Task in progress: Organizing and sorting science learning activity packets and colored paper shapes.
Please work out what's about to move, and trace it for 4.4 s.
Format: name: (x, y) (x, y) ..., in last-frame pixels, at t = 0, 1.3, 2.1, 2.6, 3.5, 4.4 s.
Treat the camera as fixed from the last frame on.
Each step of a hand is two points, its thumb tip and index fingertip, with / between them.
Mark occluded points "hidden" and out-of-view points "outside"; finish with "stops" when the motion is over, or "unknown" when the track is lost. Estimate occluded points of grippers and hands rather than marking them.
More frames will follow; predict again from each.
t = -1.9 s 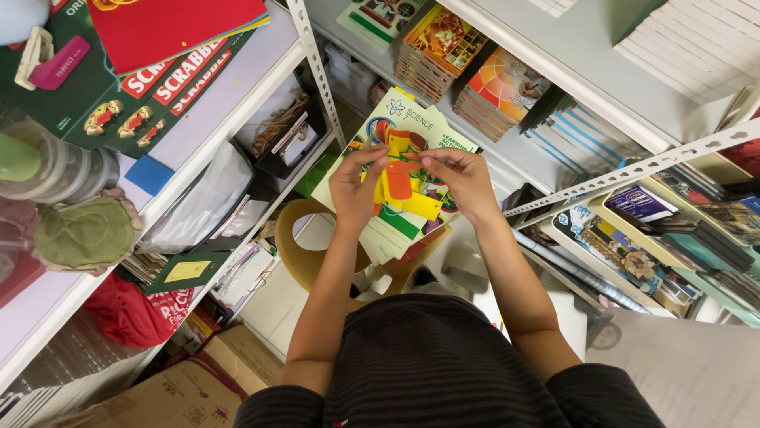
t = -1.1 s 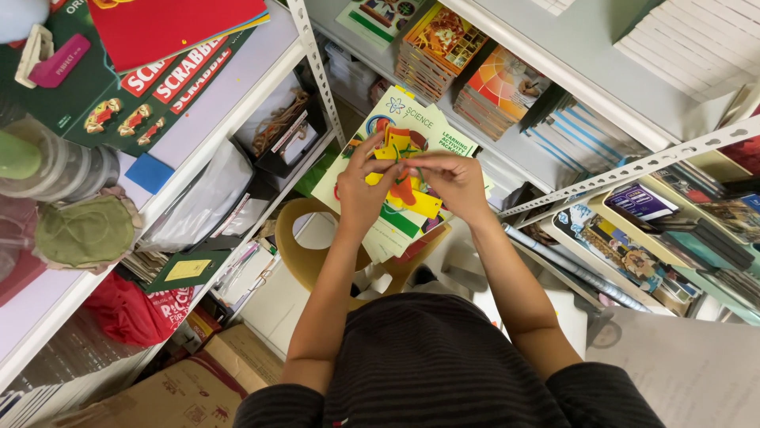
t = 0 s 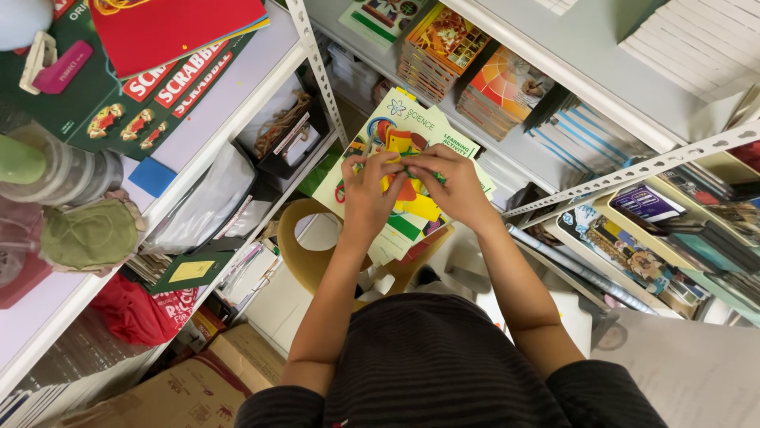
orange paper tags: (405, 189) (401, 187) (405, 178) (404, 178) (397, 190) (388, 182)
left hand: (403, 174)/(392, 157) (390, 175)/(383, 171) (368, 164)/(369, 171) (366, 162)/(368, 171) (394, 177)/(382, 146) (363, 163)/(362, 157)
right hand: (414, 173)/(407, 161) (406, 170)/(401, 165) (426, 155)/(424, 163) (432, 154)/(428, 160) (421, 160)/(422, 154) (397, 188)/(404, 188)

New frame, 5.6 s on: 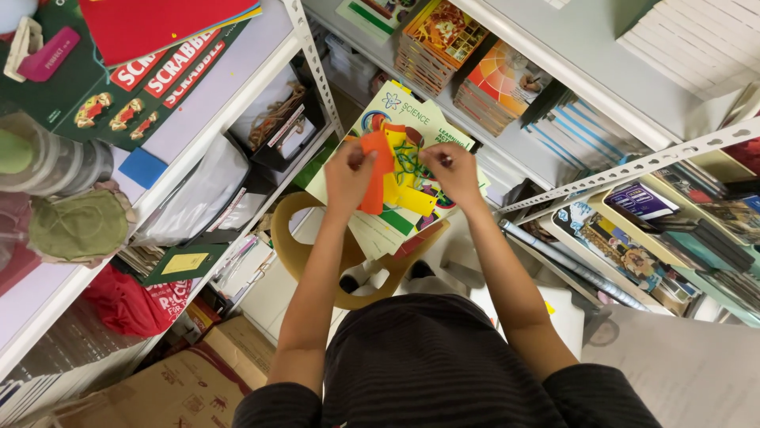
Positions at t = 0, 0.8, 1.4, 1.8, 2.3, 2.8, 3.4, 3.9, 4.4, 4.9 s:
orange paper tags: (375, 169) (369, 175) (377, 174) (378, 149) (392, 160) (383, 173) (370, 178) (371, 173) (391, 159) (385, 164)
green string: (406, 159) (404, 160) (405, 161) (401, 172) (402, 171) (405, 165) (404, 165) (402, 166) (397, 154) (385, 158)
left hand: (374, 154)/(365, 146) (358, 158)/(353, 145) (375, 173)/(380, 166) (392, 171)/(387, 149) (398, 173)/(396, 171) (385, 171)/(382, 177) (379, 180)/(370, 177) (369, 159)/(356, 149) (392, 165)/(382, 152) (388, 171)/(380, 155)
right hand: (422, 157)/(425, 154) (410, 180)/(403, 169) (412, 154)/(412, 149) (403, 166)/(402, 161) (404, 173)/(401, 166) (426, 165)/(428, 167) (429, 155)/(424, 138) (418, 167)/(418, 160) (401, 160)/(404, 151) (392, 164)/(391, 154)

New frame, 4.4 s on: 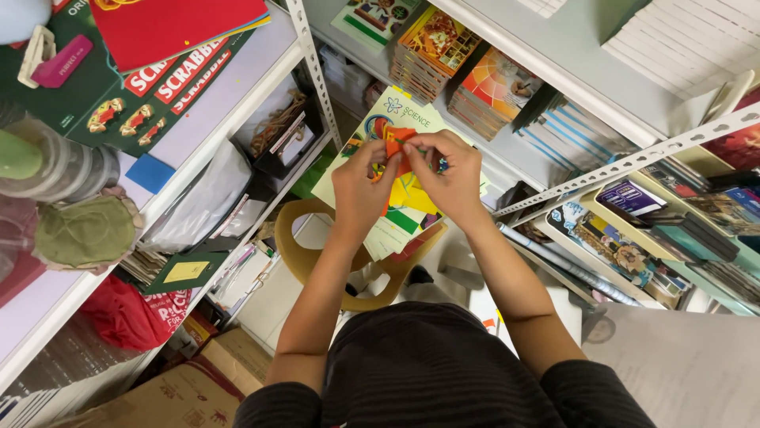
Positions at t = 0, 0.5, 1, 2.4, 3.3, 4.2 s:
orange paper tags: (398, 150) (392, 155) (386, 182) (377, 194) stops
green string: (404, 145) (392, 149) (393, 148) (382, 155) (375, 167) (373, 167)
left hand: (399, 156)/(389, 144) (395, 162)/(387, 146) (383, 152)/(388, 148) (335, 131)/(341, 132) (333, 131)/(340, 135) (366, 169)/(376, 145)
right hand: (409, 150)/(411, 141) (399, 155)/(398, 144) (400, 157)/(402, 145) (405, 167)/(404, 158) (404, 170)/(392, 164) (411, 172)/(403, 168)

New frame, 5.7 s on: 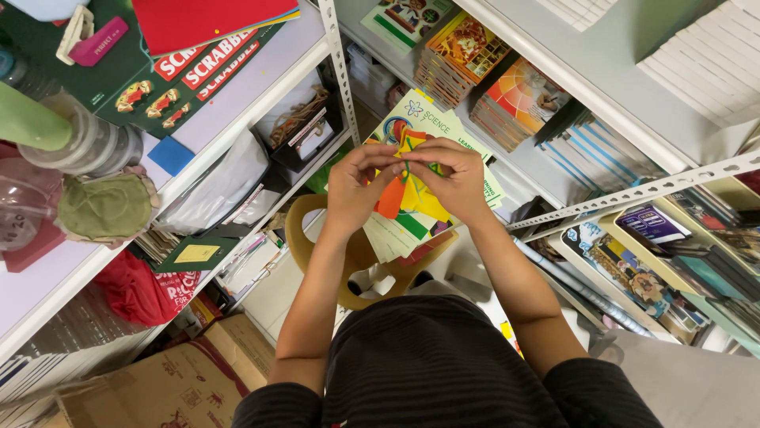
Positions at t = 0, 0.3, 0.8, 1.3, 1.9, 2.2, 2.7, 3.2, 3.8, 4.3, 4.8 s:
green string: (404, 159) (410, 156) (415, 159) (421, 163) (418, 172) (416, 175) (410, 177) (409, 178) (394, 163) (390, 159) (397, 161)
left hand: (397, 170)/(392, 149) (406, 169)/(399, 149) (411, 163)/(403, 160) (412, 169)/(407, 169) (412, 175)/(404, 161) (407, 177)/(409, 167) (400, 180)/(405, 167) (399, 184)/(407, 173) (380, 158)/(383, 157) (368, 151)/(371, 150) (358, 148)/(361, 146)
right hand: (411, 166)/(407, 153) (417, 162)/(421, 153) (426, 165)/(420, 155) (428, 163)/(424, 159) (423, 173)/(420, 173) (423, 174)/(417, 177) (420, 177)/(413, 180) (416, 177)/(407, 177) (416, 173)/(413, 165) (413, 173)/(421, 171) (422, 166)/(420, 161)

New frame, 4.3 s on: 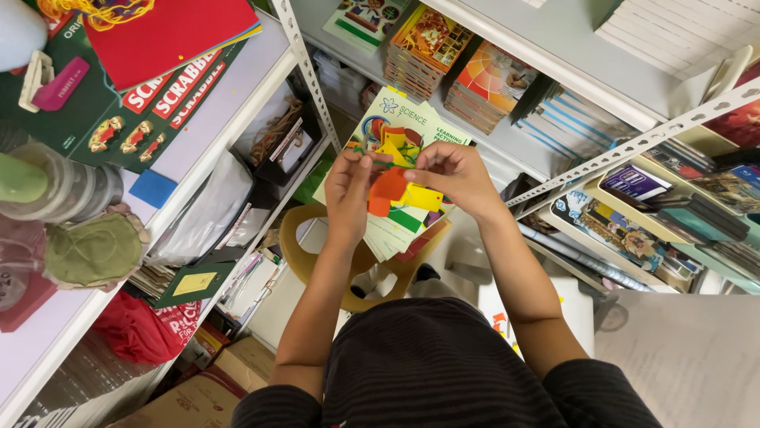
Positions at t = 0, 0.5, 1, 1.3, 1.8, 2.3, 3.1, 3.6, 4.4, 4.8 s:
green string: (387, 164) (394, 165) (396, 165) (395, 166) (404, 168) (403, 169) (401, 165) (413, 170) (398, 159) (400, 160)
left hand: (364, 160)/(367, 158) (353, 158)/(356, 156) (392, 168)/(393, 161) (394, 170)/(395, 161) (401, 177)/(398, 167) (397, 169)/(397, 161) (392, 172)/(394, 169) (408, 182)/(410, 169) (363, 155)/(361, 152) (361, 148)/(360, 145)
right hand: (412, 175)/(420, 171) (420, 166)/(416, 162) (403, 173)/(401, 157) (406, 172)/(395, 143) (411, 167)/(403, 155) (412, 169)/(406, 159) (411, 166)/(405, 163) (421, 169)/(413, 167) (437, 161)/(430, 153) (434, 161)/(423, 156)

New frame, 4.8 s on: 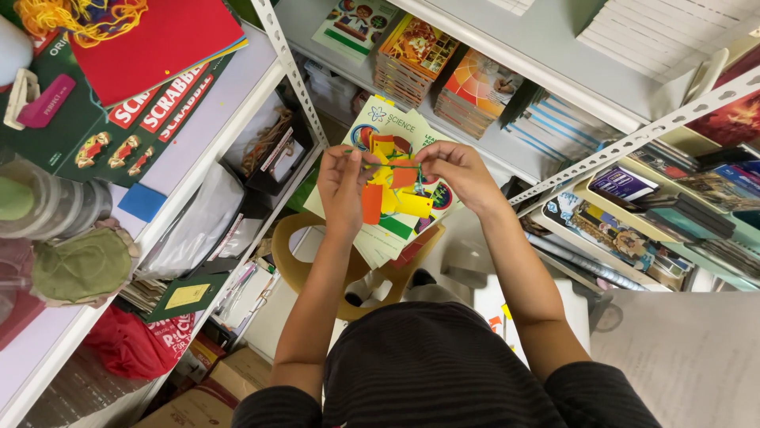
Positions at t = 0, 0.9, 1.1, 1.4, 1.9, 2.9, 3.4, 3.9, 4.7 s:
orange paper tags: (372, 202) (373, 191) (372, 193) (366, 196) (366, 195) (346, 176) (354, 185) hidden hidden
green string: (394, 165) (378, 159) (373, 169) (358, 164) (351, 172) (369, 185) (379, 183) (395, 155) hidden
yellow paper tag: hidden hidden hidden (374, 161) (373, 156) (375, 156) (401, 141) (422, 139) (400, 151)
left hand: (356, 155)/(354, 152) (356, 168)/(363, 150) (370, 180)/(364, 168) (362, 187)/(359, 181) (366, 191)/(358, 190) (327, 163)/(316, 167) (340, 171)/(326, 164) (387, 177)/(381, 169) (386, 160)/(384, 157)
right hand: (428, 165)/(418, 161) (390, 174)/(384, 165) (386, 172)/(377, 170) (375, 154)/(372, 147) (386, 160)/(387, 155) (386, 157)/(389, 152) (410, 143)/(413, 137) (432, 141)/(434, 136) (412, 156)/(400, 151)

